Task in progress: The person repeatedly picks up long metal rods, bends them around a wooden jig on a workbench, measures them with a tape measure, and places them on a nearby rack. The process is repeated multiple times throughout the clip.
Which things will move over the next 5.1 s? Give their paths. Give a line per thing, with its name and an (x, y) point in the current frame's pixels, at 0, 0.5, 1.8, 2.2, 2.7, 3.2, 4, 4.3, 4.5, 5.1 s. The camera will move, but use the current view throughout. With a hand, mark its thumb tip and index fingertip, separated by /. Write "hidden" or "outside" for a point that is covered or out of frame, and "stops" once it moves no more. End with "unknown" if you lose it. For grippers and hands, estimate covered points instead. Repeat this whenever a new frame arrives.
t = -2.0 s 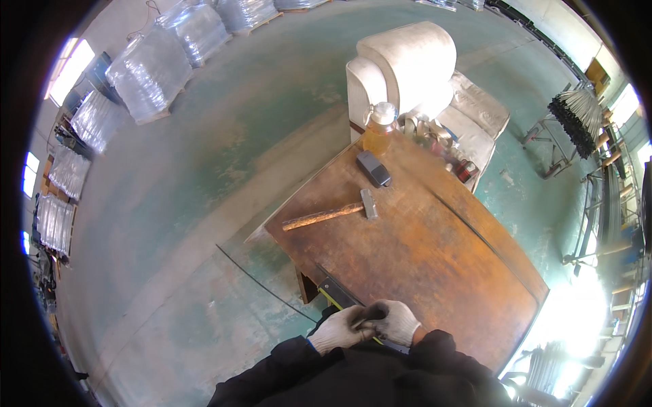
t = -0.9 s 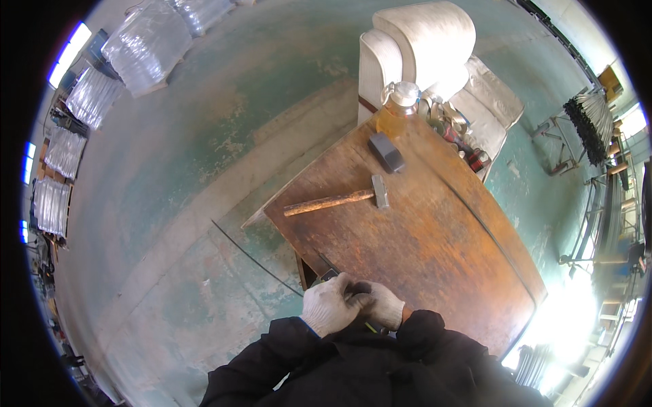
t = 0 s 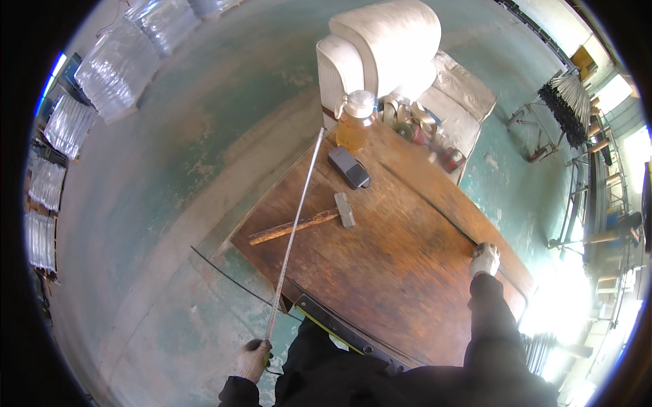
green tape measure: (265, 353) (270, 333) (288, 333) (297, 323) (295, 321) (296, 322) (292, 318) (291, 318) (296, 314) (302, 322)
U-shaped bent metal rod: (464, 234) (486, 238) (451, 222) (454, 222) (460, 219) (464, 217) (486, 252) stops
left hand: (266, 342)/(270, 347) (274, 326)/(276, 333) (293, 330)/(286, 335) (303, 323)/(294, 327) (306, 320)/(296, 326) (307, 320)/(297, 326) (301, 317)/(293, 321) (299, 315)/(294, 321) (304, 309)/(298, 315) (312, 318)/(304, 322)
right hand: (476, 253)/(481, 244) (504, 261)/(502, 254) (462, 231)/(463, 231) (463, 231)/(464, 231) (467, 231)/(469, 231) (468, 232)/(470, 230) (453, 253)/(460, 243) (418, 369)/(421, 361) (419, 375)/(422, 369) (461, 274)/(475, 258)

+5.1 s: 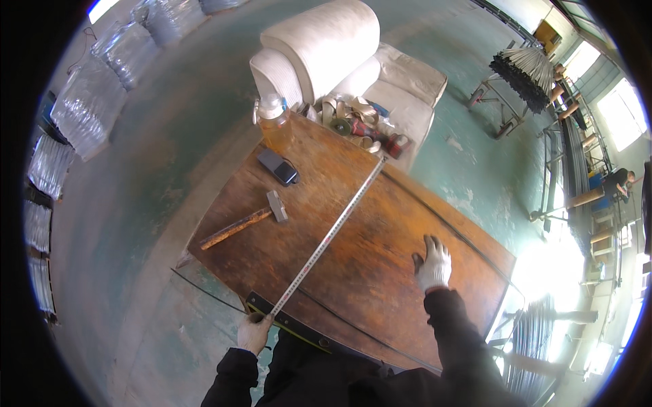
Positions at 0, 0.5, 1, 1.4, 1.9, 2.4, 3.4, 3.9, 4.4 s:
green tape measure: (260, 319) (260, 323) (259, 317) (261, 316) (261, 319) (263, 320) (313, 231) stops
left hand: (269, 316)/(266, 321) (269, 320)/(264, 326) (270, 314)/(264, 318) (271, 311)/(265, 318) (274, 318)/(265, 330) (275, 319)/(268, 330) (346, 274)/(340, 260) (412, 383)/(416, 375) (449, 381)/(448, 376)
right hand: (416, 257)/(428, 237) (406, 218)/(423, 195) (407, 218)/(424, 197) (409, 218)/(425, 196) (410, 218)/(425, 195) (410, 218)/(424, 196) (443, 328)/(455, 312) (444, 325)/(456, 309) (499, 316)/(508, 302)

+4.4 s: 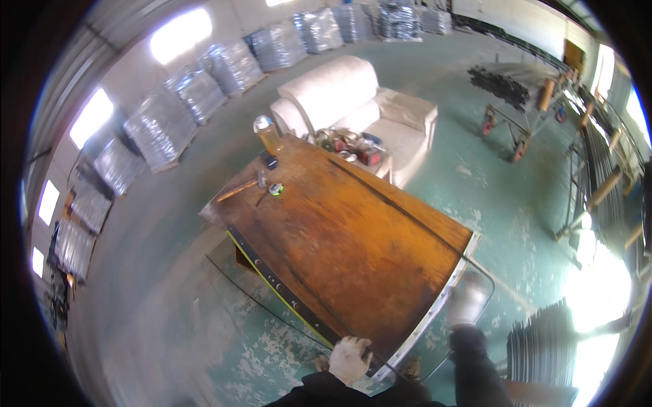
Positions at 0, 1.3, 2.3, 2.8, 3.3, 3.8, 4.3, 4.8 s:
U-shaped bent metal rod: (410, 216) (363, 197) (364, 193) (365, 192) (345, 233) (229, 263) (385, 204) (371, 207)
left hand: (371, 354)/(370, 345) (402, 355)/(399, 351) (407, 354)/(400, 350) (401, 352)/(398, 347) (397, 305)/(390, 289) outside (357, 360)/(347, 356) (397, 351)/(394, 344)
right hand: (452, 292)/(463, 274) (455, 261)/(457, 253) (456, 258)/(457, 247) (456, 252)/(457, 243) (446, 327)/(433, 314) (381, 345)/(375, 345) (434, 246)/(434, 248) (447, 256)/(443, 242)

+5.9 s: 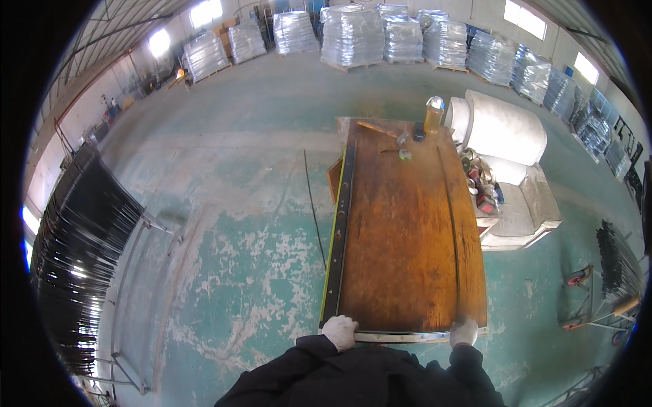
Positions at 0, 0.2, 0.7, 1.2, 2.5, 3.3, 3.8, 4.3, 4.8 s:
U-shaped bent metal rod: (452, 226) (454, 230) (468, 251) outside outside outside stops
left hand: (351, 335)/(352, 331) (351, 335)/(351, 332) (354, 334)/(352, 328) (375, 382)/(376, 386) outside outside outside unknown
right hand: (455, 325)/(461, 318) (457, 320)/(461, 317) (480, 319)/(469, 322) outside outside outside unknown

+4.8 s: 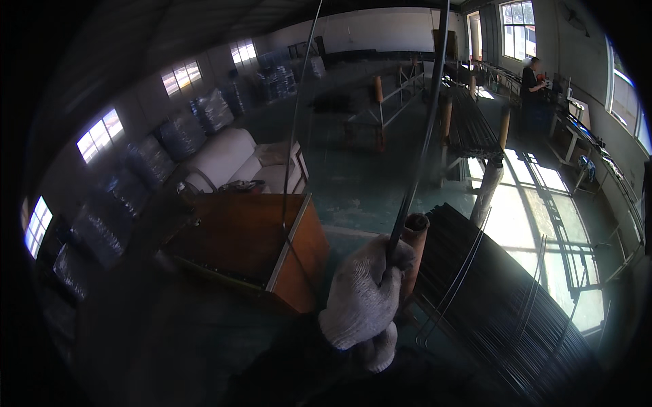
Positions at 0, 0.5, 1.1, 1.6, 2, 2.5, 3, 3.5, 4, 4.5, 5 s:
U-shaped bent metal rod: (420, 163) (203, 194) (268, 198) (255, 202) (246, 204) (244, 204) (245, 205) (244, 206) (242, 204) (178, 239) (259, 209)
left hand: (401, 268)/(411, 252) (239, 225)/(233, 208) (241, 273)/(239, 275) (255, 277)/(250, 278) (278, 269)/(276, 270) (278, 269)/(278, 271) (279, 272)/(278, 273) (279, 273)/(278, 274) (242, 216)/(245, 222) (198, 192)/(196, 191) (259, 281)/(258, 285)
right hand: (365, 331)/(363, 314) (313, 252)/(309, 258) (309, 212)/(315, 219) (294, 209)/(299, 210) (301, 213)/(298, 208) (303, 214)/(302, 210) (304, 214)/(303, 209) (303, 215)/(304, 210) (264, 201)/(263, 199) (270, 266)/(270, 267) (290, 213)/(293, 214)

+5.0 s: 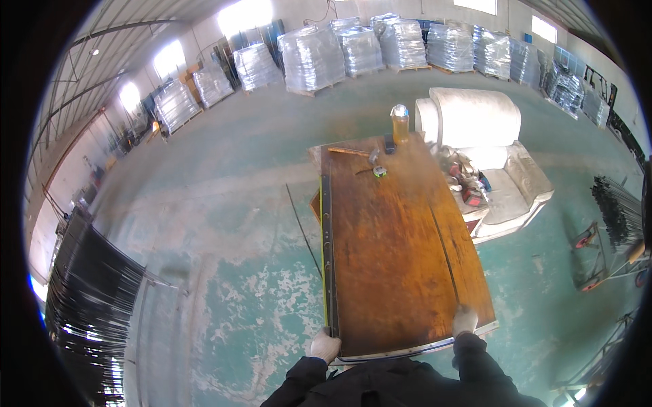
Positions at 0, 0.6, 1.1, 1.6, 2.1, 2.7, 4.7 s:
green tape measure: (380, 171) (380, 171) (380, 171) (380, 171) (380, 171) (380, 171) (329, 174)
U-shaped bent metal rod: (445, 254) (446, 241) (445, 235) (446, 238) stops
left hand: (336, 338)/(334, 333) (360, 357)/(357, 352) (360, 363)/(354, 356) (358, 360)/(355, 357) (359, 360)/(356, 357) (326, 359)/(332, 357) (327, 175)/(337, 163)
right hand: (460, 306)/(461, 306) (465, 319)/(468, 304) (463, 330)/(469, 316) (455, 336)/(468, 320) (447, 339)/(465, 322) (413, 348)/(435, 333) (328, 178)/(333, 180)

